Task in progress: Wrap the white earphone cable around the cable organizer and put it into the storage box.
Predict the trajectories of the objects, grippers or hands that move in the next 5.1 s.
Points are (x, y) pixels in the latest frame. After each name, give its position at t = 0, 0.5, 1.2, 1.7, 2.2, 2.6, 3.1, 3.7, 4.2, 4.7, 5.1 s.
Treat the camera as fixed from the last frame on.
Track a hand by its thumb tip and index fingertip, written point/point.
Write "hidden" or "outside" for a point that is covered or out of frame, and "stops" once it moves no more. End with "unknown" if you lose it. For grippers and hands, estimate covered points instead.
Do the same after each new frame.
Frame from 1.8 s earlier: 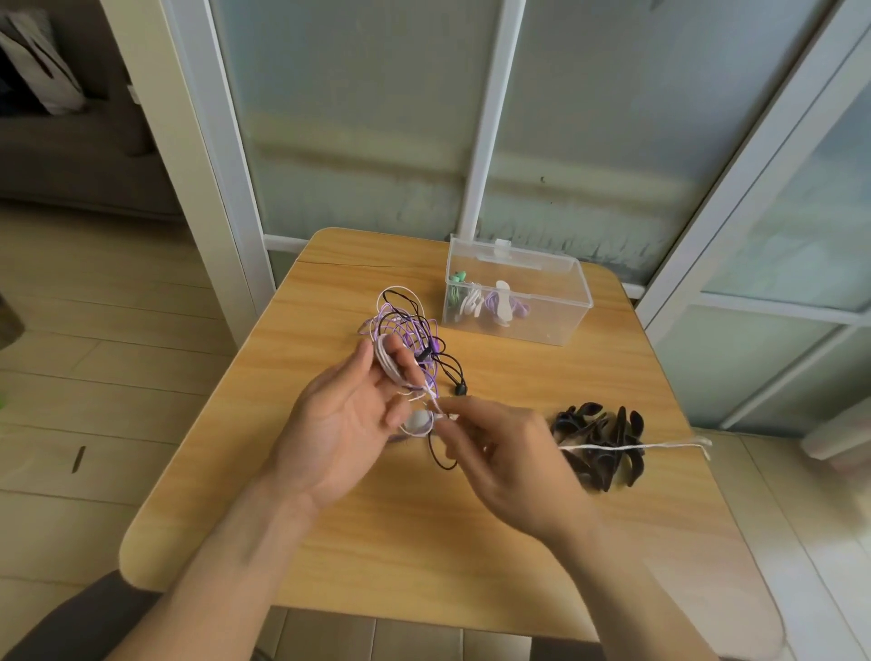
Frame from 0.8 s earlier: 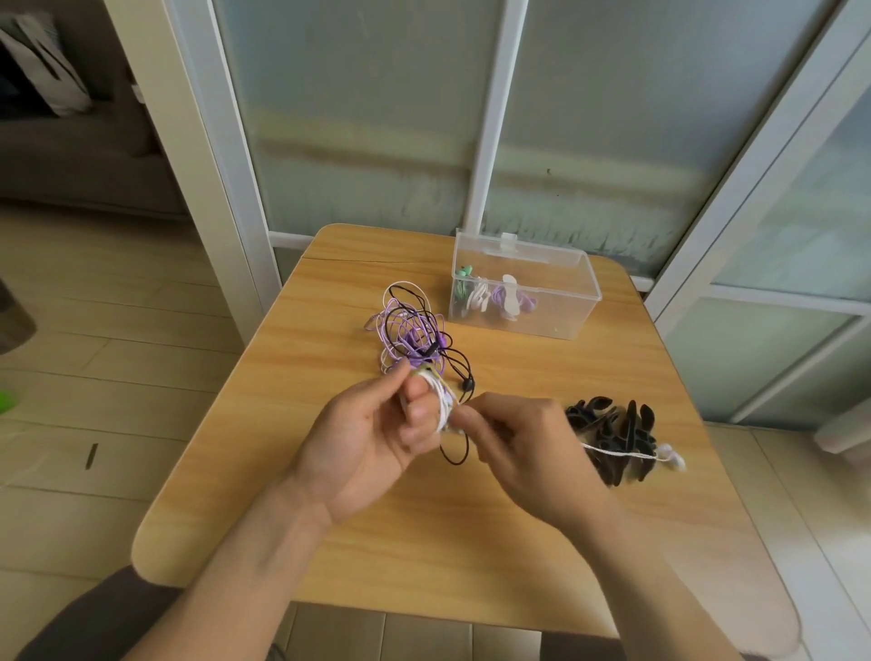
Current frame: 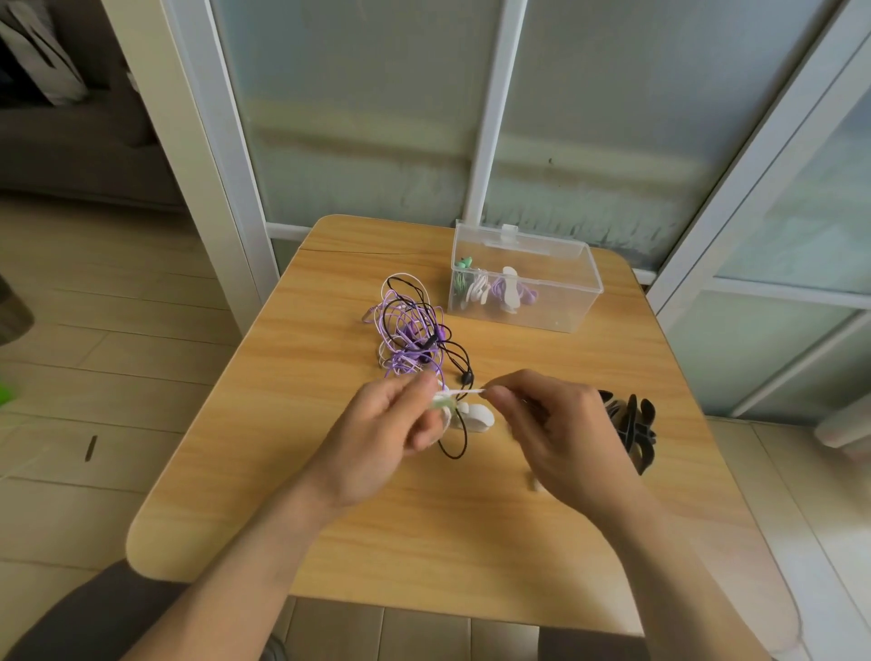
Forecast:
white earphones with green marking: (446, 401) (388, 340) (432, 387) (407, 416) (415, 432) (446, 411) (466, 408) (656, 389) (681, 381) (507, 391) (526, 402)
black cable organizer: (646, 433) (646, 433) (646, 433) (646, 433) (646, 433) (646, 433) (646, 433) (643, 438) (657, 413) (490, 439) (464, 416)
left hand: (438, 372)/(427, 425) (387, 352)/(409, 329) (411, 359)/(414, 407) (398, 400)/(385, 428) (403, 412)/(398, 432) (453, 389)/(451, 385) (459, 395)/(462, 378) (463, 404)/(477, 414) (462, 408)/(477, 419) (503, 440)/(502, 406) (489, 422)/(483, 381)
right hand: (491, 390)/(485, 399) (432, 437)/(415, 424) (454, 408)/(441, 398) (429, 427)/(416, 405) (420, 447)/(427, 453) (455, 409)/(455, 420) (467, 405)/(461, 433) (654, 397)/(647, 415) (678, 377)/(668, 394) (494, 390)/(498, 409) (534, 368)/(509, 414)

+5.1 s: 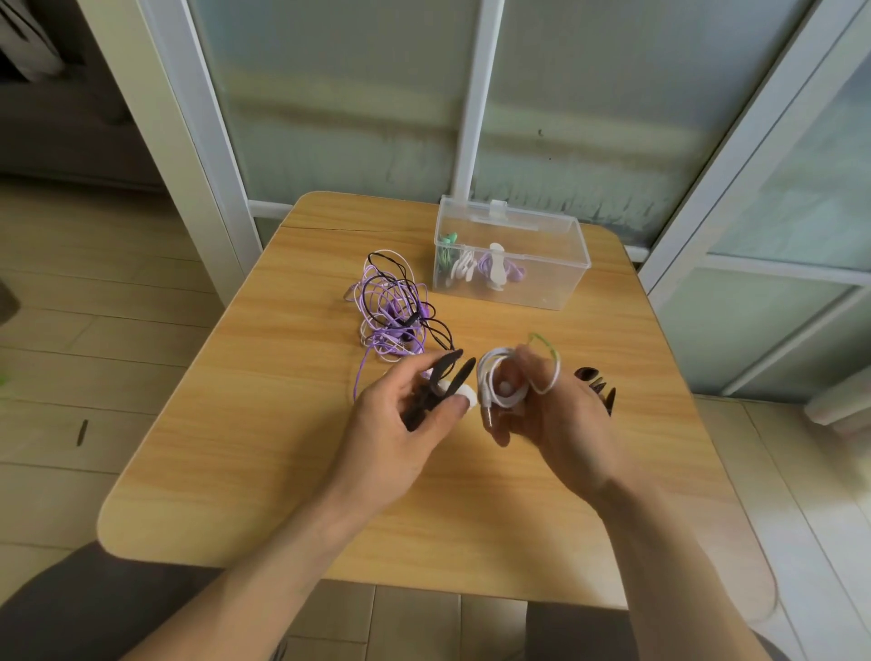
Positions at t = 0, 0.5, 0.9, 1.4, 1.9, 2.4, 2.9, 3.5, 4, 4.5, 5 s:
white earphones with green marking: (504, 377) (493, 380) (482, 399) (471, 413) (461, 389) (464, 425) (456, 406) (432, 382) (434, 378) (448, 382) (431, 399)
black cable organizer: (435, 391) (436, 400) (446, 396) (439, 426) (436, 399) (443, 400) (449, 404) (422, 364) (423, 371) (433, 399) (431, 376)
left hand: (467, 398)/(460, 356) (456, 418)/(469, 354) (466, 405)/(473, 388) (494, 430)/(486, 421) (470, 404)/(461, 393) (460, 397)/(467, 373) (483, 416)/(464, 382) (412, 380)/(422, 348) (424, 377)/(433, 348) (439, 395)/(458, 386) (418, 357)/(433, 362)
right hand: (512, 343)/(488, 390) (499, 351)/(491, 398) (488, 378)/(492, 424) (470, 421)/(484, 461) (469, 394)/(471, 428) (467, 409)/(461, 449) (460, 383)/(456, 413) (449, 385)/(448, 380) (459, 385)/(450, 381) (465, 391)/(450, 384) (460, 377)/(450, 363)

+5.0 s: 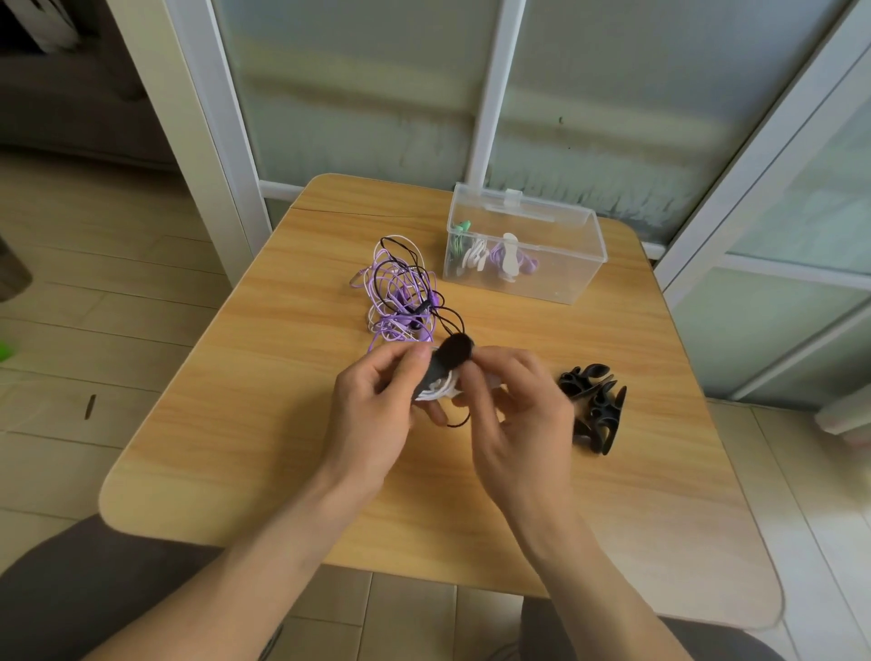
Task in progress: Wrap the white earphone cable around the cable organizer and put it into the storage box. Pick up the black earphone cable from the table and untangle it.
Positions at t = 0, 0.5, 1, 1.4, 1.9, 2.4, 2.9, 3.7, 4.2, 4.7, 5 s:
white earphones with green marking: (438, 388) (422, 384) (432, 372) (423, 351) (546, 223) (539, 265) stops
black cable organizer: (441, 364) (413, 357) (431, 348) (443, 338) (548, 201) (530, 250) stops
black earphones: (442, 315) (442, 315) (442, 315) (442, 315) (442, 315) (442, 315) (442, 315) (466, 300) (460, 295) (498, 313) (525, 295)
tangled purple and white earphones: (400, 301) (400, 301) (400, 301) (400, 301) (400, 301) (400, 301) (400, 301) (403, 315) (410, 324) (410, 324) (452, 333)
white cable organizer: (461, 385) (461, 385) (461, 385) (461, 385) (461, 385) (461, 385) (461, 385) (482, 428) (485, 448) (471, 393) (471, 393)
left hand: (427, 345)/(442, 351) (386, 346)/(405, 342) (405, 348)/(425, 330) (429, 360)/(441, 316) (411, 369)/(404, 336) (410, 382)/(412, 343) (429, 383)/(414, 339) (419, 340)/(411, 313) (479, 400)/(477, 398) (439, 342)/(432, 345) (485, 324)/(482, 310)
right hand: (469, 367)/(459, 352) (407, 411)/(420, 381) (429, 411)/(434, 390) (429, 403)/(437, 382) (564, 229)/(568, 218) (541, 276)/(555, 260) (469, 262)/(468, 268) (493, 301)/(480, 305) (483, 305)/(463, 305) (530, 304)/(514, 305) (571, 276)/(541, 286)

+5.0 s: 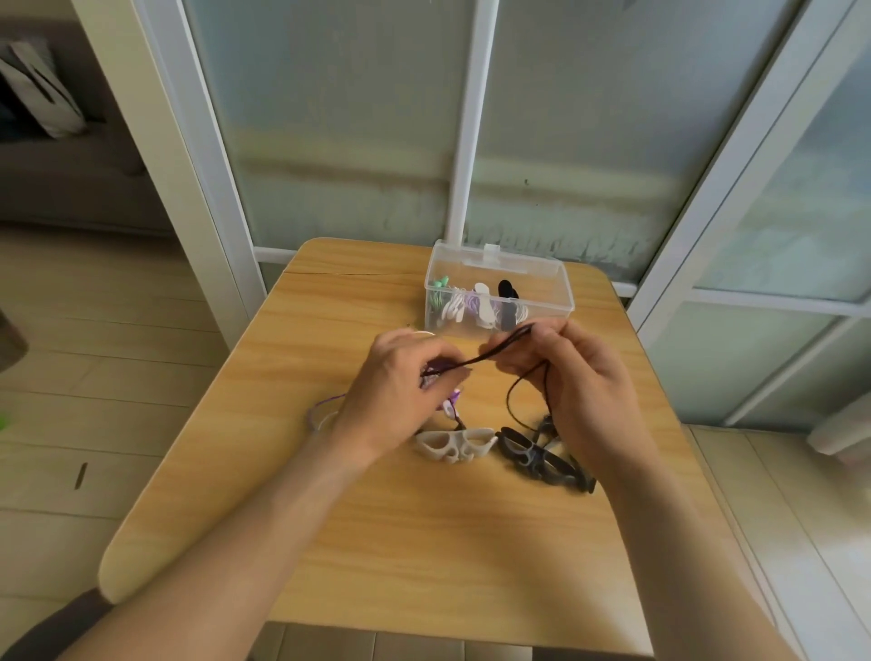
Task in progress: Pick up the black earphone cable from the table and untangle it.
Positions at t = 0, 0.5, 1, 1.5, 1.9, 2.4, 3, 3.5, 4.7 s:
black earphones: (497, 349) (501, 392) (485, 353) (499, 388) (489, 375) (486, 363) (535, 334) (534, 356) (476, 353)
tangled purple and white earphones: (433, 388) (389, 402) (386, 401) (381, 394) (379, 396) (405, 381) (395, 400) (398, 394) (418, 411)
left hand: (466, 375)/(462, 362) (409, 389)/(412, 359) (402, 386)/(416, 355) (373, 359)/(385, 350) (369, 361)/(384, 353) (476, 426)/(492, 381) (420, 363)/(416, 357) (388, 332)/(400, 317) (447, 400)/(458, 367)
right hand: (537, 329)/(511, 340) (586, 325)/(567, 330) (514, 348)/(515, 362) (598, 313)/(607, 342) (514, 378)/(508, 390) (508, 329)/(491, 343) (647, 294)/(627, 307) (619, 316)/(605, 327) (508, 333)/(500, 350)

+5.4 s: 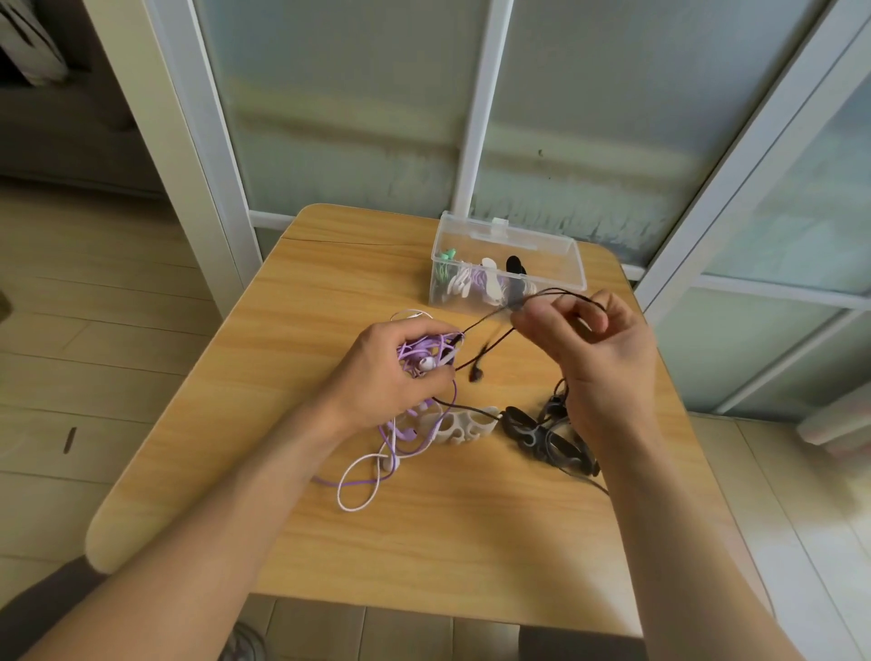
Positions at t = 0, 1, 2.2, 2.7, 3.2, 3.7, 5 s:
black earphones: (510, 320) (486, 387) (468, 377) (464, 386) (484, 388) (586, 370) (585, 394)
tangled purple and white earphones: (421, 382) (427, 403) (421, 418) (421, 416) (420, 419) (390, 372) (411, 356)
left hand: (448, 372)/(459, 334) (445, 366)/(478, 345) (457, 371)/(443, 355) (439, 360)/(455, 335) (439, 357)/(464, 356) (373, 307)/(364, 292) (494, 394)/(497, 402)
right hand: (527, 308)/(574, 321) (488, 341)/(487, 352) (489, 338)/(485, 351) (476, 382)/(475, 389) (506, 325)/(497, 342) (642, 281)/(628, 292) (619, 374)/(615, 379)

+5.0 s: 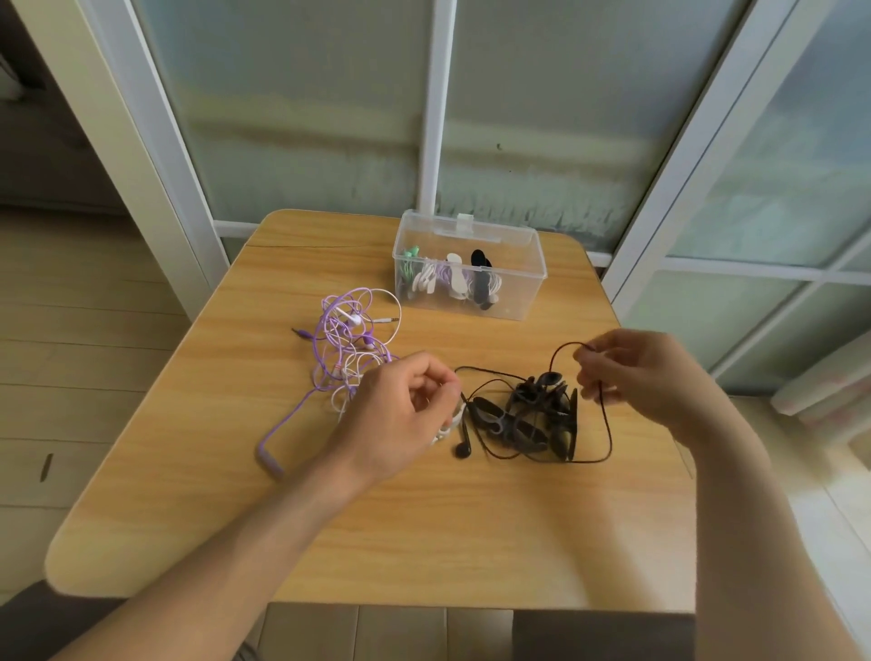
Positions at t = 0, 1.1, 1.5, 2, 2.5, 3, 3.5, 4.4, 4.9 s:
black earphones: (544, 379) (458, 279) (451, 327) (431, 352) (378, 359) (401, 374) (401, 365) (413, 383) (386, 355)
left hand: (455, 385)/(457, 392) (341, 307)/(336, 298) (465, 390)/(458, 374) (427, 391)/(436, 410) (351, 320)/(364, 300) (378, 363)/(400, 358) (380, 359)/(381, 373) (400, 377)/(405, 402) (379, 334)/(386, 326)
right hand: (578, 357)/(575, 362) (599, 304)/(568, 365) (449, 380)/(445, 393) (437, 359)/(452, 333) (388, 390)/(385, 408) (397, 382)/(393, 383) (428, 351)/(415, 357) (423, 371)/(438, 377) (410, 366)/(420, 387)

